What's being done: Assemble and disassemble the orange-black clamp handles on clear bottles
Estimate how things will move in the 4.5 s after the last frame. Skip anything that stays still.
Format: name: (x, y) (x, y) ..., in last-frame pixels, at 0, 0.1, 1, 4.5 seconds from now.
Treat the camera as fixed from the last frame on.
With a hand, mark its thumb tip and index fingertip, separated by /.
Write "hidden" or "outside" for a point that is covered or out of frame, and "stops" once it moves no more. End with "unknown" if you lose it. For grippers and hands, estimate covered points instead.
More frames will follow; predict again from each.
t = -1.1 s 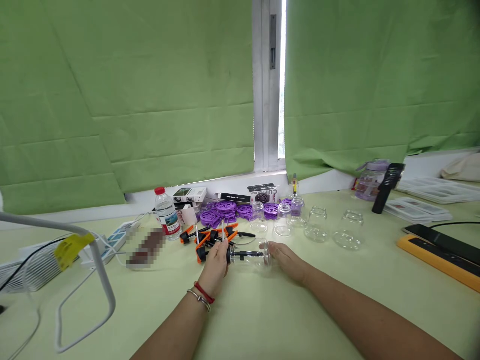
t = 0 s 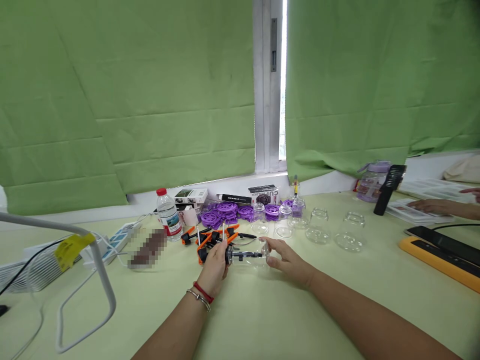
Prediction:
orange-black spray handle: (227, 253) (227, 253) (229, 253) (170, 236)
clear plastic bottle: (255, 256) (255, 256) (258, 257) (177, 256)
left hand: (228, 238)/(231, 251) (229, 238)/(230, 251) (230, 238)/(229, 253) (211, 207)/(204, 204)
right hand: (266, 257)/(259, 242) (267, 254)/(259, 246) (268, 244)/(262, 255) (260, 259)/(246, 271)

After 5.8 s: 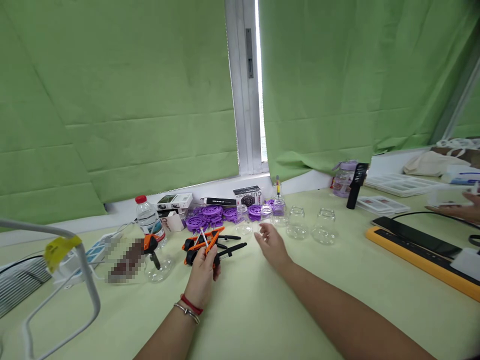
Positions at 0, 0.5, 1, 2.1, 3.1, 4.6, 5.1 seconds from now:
clear plastic bottle: (266, 218) (266, 221) (256, 232) (246, 248) (235, 258) stops
left hand: (216, 246)/(217, 253) (209, 247)/(213, 249) (201, 243)/(206, 247) unknown
right hand: (256, 233)/(259, 226) (260, 231)/(276, 216) (259, 242)/(259, 222) (257, 259)/(245, 236) (245, 270)/(234, 244) (238, 272)/(237, 240) (244, 263)/(230, 261)

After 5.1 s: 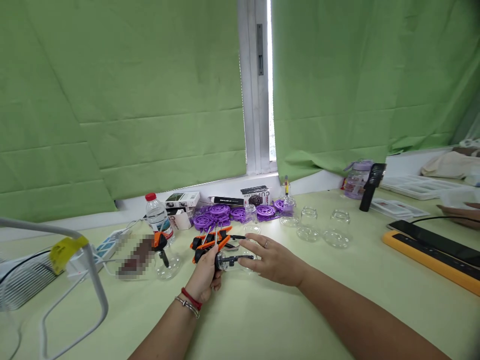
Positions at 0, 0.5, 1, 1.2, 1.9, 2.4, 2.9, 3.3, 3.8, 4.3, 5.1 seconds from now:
orange-black spray handle: (217, 259) (222, 258) (218, 257) (213, 255) (217, 255) (217, 256) (214, 254) (214, 253) (214, 254) (208, 244) (149, 279)
clear plastic bottle: (246, 260) (251, 260) (247, 255) (241, 252) (247, 255) (247, 256) (242, 254) (240, 251) (243, 253) (242, 257) (163, 306)
left hand: (219, 244)/(222, 261) (221, 244)/(222, 258) (217, 242)/(221, 256) (213, 241)/(218, 256) (216, 242)/(219, 253) (215, 242)/(219, 252) (213, 241)/(218, 253) (212, 240)/(216, 255) (213, 240)/(221, 256) (215, 242)/(213, 245) (164, 280)/(149, 283)
right hand: (255, 264)/(241, 262) (251, 269)/(247, 245) (252, 256)/(251, 229) (255, 266)/(243, 236) (258, 238)/(248, 250) (255, 242)/(248, 258) (251, 265)/(244, 239) (250, 268)/(248, 228) (249, 271)/(245, 234) (243, 276)/(244, 245) (236, 296)/(229, 268)

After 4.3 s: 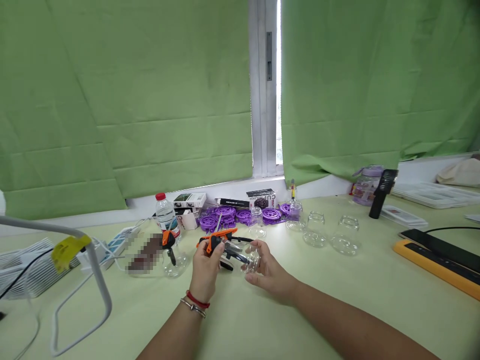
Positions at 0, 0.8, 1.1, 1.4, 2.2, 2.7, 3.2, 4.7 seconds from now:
orange-black spray handle: (215, 244) (158, 275) stops
clear plastic bottle: (247, 259) (171, 303) (171, 300) (164, 303) stops
orange-black spray handle: hidden (206, 258) (206, 258) (217, 260) (215, 261) (213, 255) (206, 253) (225, 265)
clear plastic bottle: (257, 222) (257, 222) (257, 222) (257, 222) (261, 222) (265, 224) (268, 245) (255, 267)
left hand: (222, 243)/(220, 245) (173, 276)/(159, 279) (180, 271)/(158, 259) (217, 252)/(213, 246) (218, 258)/(212, 254) (219, 249)/(217, 249) (205, 246)/(206, 249) (226, 254)/(228, 260)
right hand: (249, 277)/(251, 247) (242, 297)/(235, 269) (249, 269)/(247, 251) (262, 236)/(269, 226) (256, 234)/(264, 218) (263, 237)/(271, 221) (271, 254)/(270, 227) (269, 248)/(266, 244)

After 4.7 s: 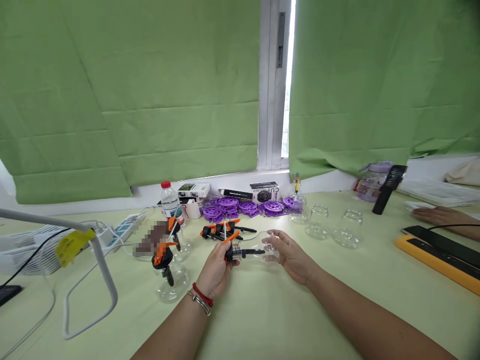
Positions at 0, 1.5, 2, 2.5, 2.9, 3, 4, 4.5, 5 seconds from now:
clear plastic bottle: (263, 249) (258, 257) (265, 261) (256, 251) (262, 255) (262, 255) (262, 256) (255, 248) (256, 252)
right hand: (272, 236)/(269, 233) (270, 277)/(265, 243) (273, 237)/(265, 252) (269, 261)/(264, 229) (275, 240)/(260, 248) (276, 237)/(260, 253) (272, 238)/(264, 263) (270, 258)/(263, 229) (269, 239)/(258, 246)

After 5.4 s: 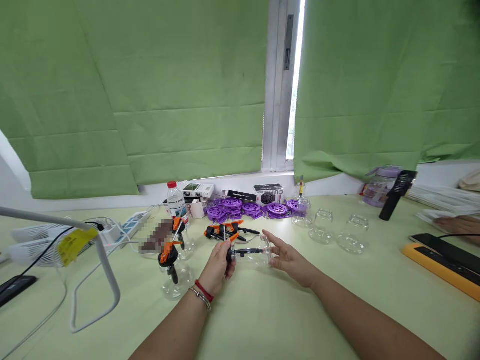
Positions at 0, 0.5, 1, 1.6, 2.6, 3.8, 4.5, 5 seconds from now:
orange-black spray handle: (229, 252) (231, 253) (230, 252) (230, 252) (233, 254) (260, 218) (269, 200) (270, 200)
clear plastic bottle: (259, 252) (262, 255) (259, 252) (255, 253) (263, 258) (272, 239) (271, 221) (272, 221)
left hand: (229, 239)/(233, 251) (230, 241)/(234, 250) (230, 240)/(233, 250) (228, 239)/(233, 251) (234, 240)/(232, 252) (240, 246)/(235, 237) (240, 249)/(232, 239) (237, 246)/(229, 240)
right hand: (271, 258)/(265, 232) (274, 241)/(261, 250) (270, 249)/(262, 237) (265, 269)/(258, 240) (277, 242)/(263, 237) (268, 249)/(273, 226) (267, 227)/(279, 211) (256, 235)/(252, 234)

